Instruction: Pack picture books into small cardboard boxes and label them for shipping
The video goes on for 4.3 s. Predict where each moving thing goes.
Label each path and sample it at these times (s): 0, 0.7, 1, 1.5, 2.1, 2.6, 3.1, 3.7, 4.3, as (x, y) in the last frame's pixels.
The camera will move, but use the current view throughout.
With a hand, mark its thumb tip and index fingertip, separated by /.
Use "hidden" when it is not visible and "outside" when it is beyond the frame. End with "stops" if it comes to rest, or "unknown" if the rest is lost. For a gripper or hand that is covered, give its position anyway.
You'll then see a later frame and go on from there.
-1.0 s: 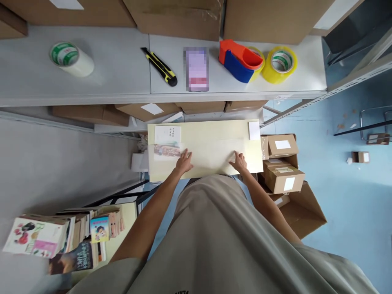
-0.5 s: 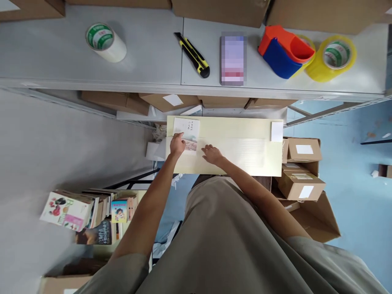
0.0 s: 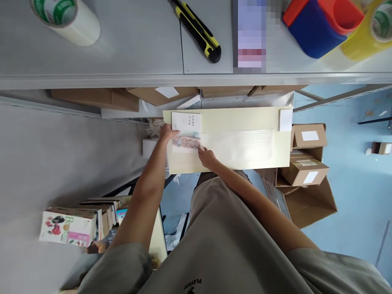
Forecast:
white picture book: (186, 132) (226, 120) (255, 140) (255, 146) stops
translucent white foam wrap sheet: (220, 149) (233, 150) (233, 150) (233, 150) (244, 151) (243, 151) (229, 149) (229, 149) (224, 149)
left hand: (180, 132)/(176, 130) (204, 127)/(201, 124) (239, 143)/(227, 140) (241, 142)/(237, 140) (242, 139)/(236, 140) (240, 140)/(233, 140) (243, 152)/(235, 139) (247, 152)/(237, 140) (247, 158)/(248, 150)
right hand: (204, 158)/(198, 153) (213, 160)/(208, 152) (263, 146)/(253, 146) (260, 144)/(260, 146) (273, 146)/(273, 149) (264, 148)/(264, 151) (249, 146)/(248, 148) (251, 146)/(250, 150) unknown

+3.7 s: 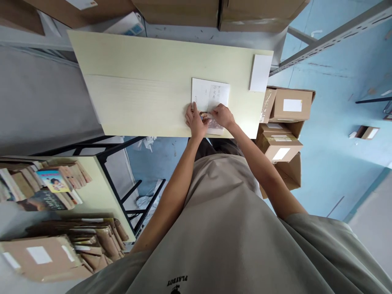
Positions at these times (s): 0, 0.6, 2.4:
white picture book: (209, 105) (210, 106) (171, 102)
translucent white foam wrap sheet: (164, 106) (156, 106) (111, 102)
left hand: (208, 119)/(196, 101) (206, 126)/(209, 117) (171, 120)/(179, 130)

